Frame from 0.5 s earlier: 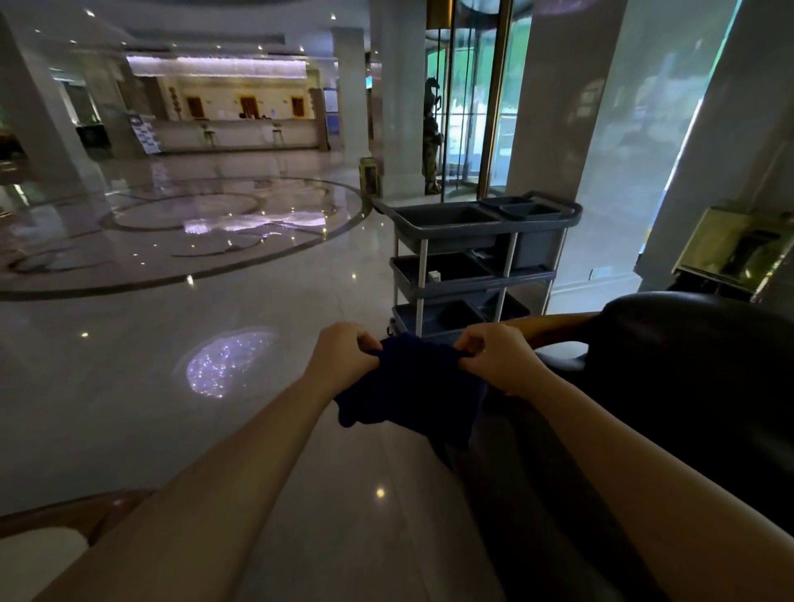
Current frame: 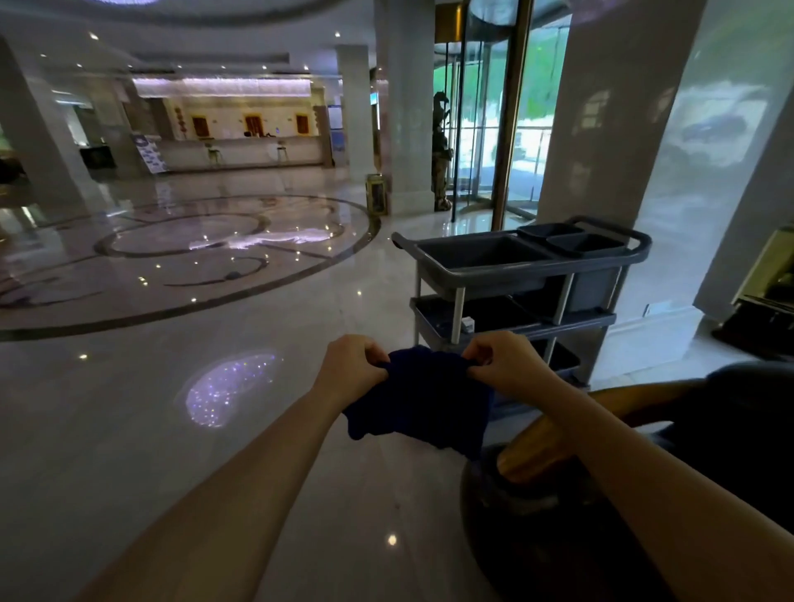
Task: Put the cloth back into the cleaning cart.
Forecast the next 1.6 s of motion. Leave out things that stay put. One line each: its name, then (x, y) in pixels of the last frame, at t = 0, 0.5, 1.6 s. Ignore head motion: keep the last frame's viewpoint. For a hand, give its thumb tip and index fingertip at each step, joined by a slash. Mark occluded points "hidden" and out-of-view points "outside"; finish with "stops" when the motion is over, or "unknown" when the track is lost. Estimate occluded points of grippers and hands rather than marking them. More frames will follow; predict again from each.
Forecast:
dark blue cloth: (421, 396) (391, 278) (466, 232)
left hand: (382, 366)/(386, 362) (374, 261)/(377, 259) (459, 224)/(462, 222)
right hand: (464, 367)/(459, 360) (422, 272)/(421, 268) (483, 229)/(483, 226)

